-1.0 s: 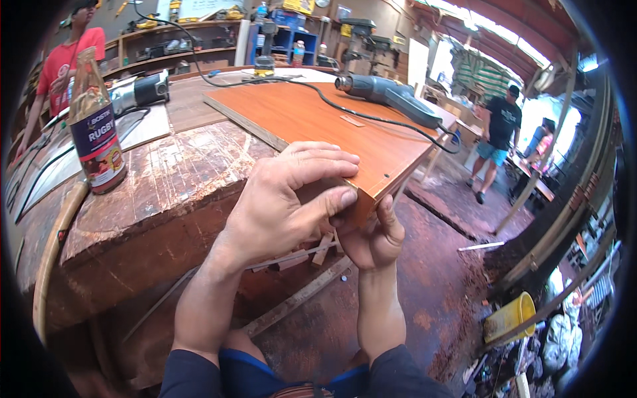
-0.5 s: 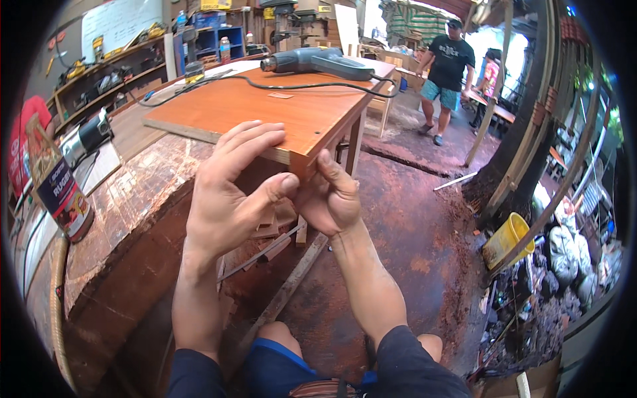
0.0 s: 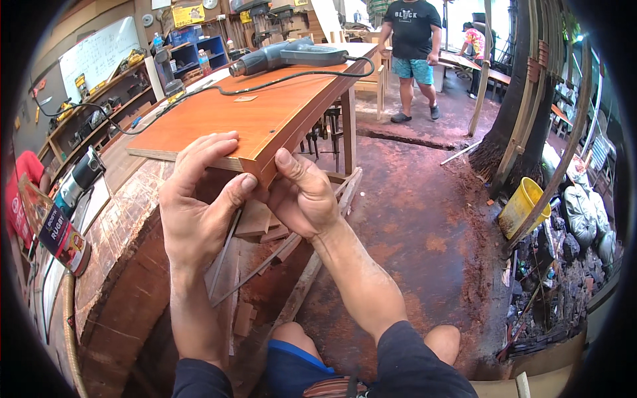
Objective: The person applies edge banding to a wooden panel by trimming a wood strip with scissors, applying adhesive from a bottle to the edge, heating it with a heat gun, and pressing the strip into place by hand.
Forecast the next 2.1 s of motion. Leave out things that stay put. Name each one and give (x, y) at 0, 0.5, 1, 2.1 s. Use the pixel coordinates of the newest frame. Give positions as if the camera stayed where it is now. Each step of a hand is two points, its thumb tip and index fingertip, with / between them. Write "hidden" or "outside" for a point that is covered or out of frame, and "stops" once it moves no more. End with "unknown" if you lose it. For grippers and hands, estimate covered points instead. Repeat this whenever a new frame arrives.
left hand: (252, 178)/(235, 143) (254, 180)/(238, 139) (252, 179)/(242, 138) (267, 204)/(260, 169)
right hand: (287, 145)/(257, 132) (293, 153)/(265, 146) (304, 184)/(300, 166) (299, 202)/(288, 167)

